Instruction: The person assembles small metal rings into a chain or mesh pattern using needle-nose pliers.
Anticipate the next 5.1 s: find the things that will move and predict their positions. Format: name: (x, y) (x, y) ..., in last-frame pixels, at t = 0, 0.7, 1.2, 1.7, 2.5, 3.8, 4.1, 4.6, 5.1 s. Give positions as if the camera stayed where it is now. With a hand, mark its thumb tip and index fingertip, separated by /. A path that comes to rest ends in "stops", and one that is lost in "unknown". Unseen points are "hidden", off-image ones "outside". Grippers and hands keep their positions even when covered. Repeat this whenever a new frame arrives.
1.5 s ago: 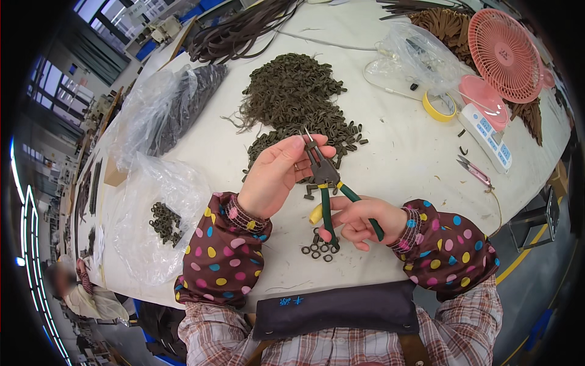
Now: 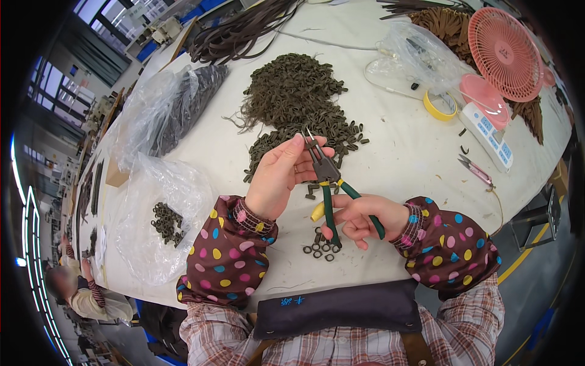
green-handled needle-nose pliers: (328, 173) (328, 173) (307, 173) (301, 178) (327, 174) (327, 175) (326, 176) (327, 175) (329, 172)
left hand: (300, 135)/(321, 141) (304, 140)/(323, 137) (279, 141)/(292, 133) (280, 143)/(293, 138) (308, 145)/(321, 141) (307, 144)/(321, 144) (308, 143)/(322, 144) (308, 143)/(321, 143) (306, 139)/(322, 140)
right hand: (343, 215)/(319, 215) (342, 213)/(323, 215) (320, 209)/(305, 215) (319, 211)/(309, 220) (340, 213)/(325, 214) (339, 214)/(324, 212) (339, 215)/(323, 218) (339, 215)/(321, 218) (344, 208)/(319, 218)

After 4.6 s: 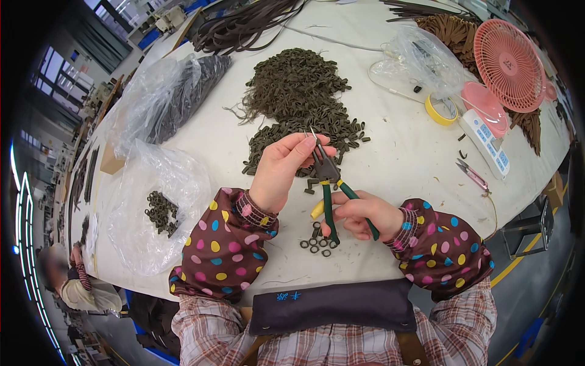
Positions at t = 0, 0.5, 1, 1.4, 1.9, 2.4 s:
green-handled needle-nose pliers: (328, 171) (330, 168) (331, 170) (326, 174) (363, 134) (355, 141)
small dark olive ring: (317, 144) (317, 141) (317, 142) (312, 144) (316, 207) (316, 207)
left hand: (311, 138)/(324, 139) (310, 134)/(325, 135) (311, 136)/(327, 138) (302, 128)/(314, 129) (311, 199)/(307, 191) (309, 175)/(304, 168)
right hand: (338, 211)/(319, 213) (344, 204)/(318, 213) (342, 211)/(321, 217) (340, 223)/(318, 220) (364, 186)/(334, 174) (361, 197)/(329, 183)

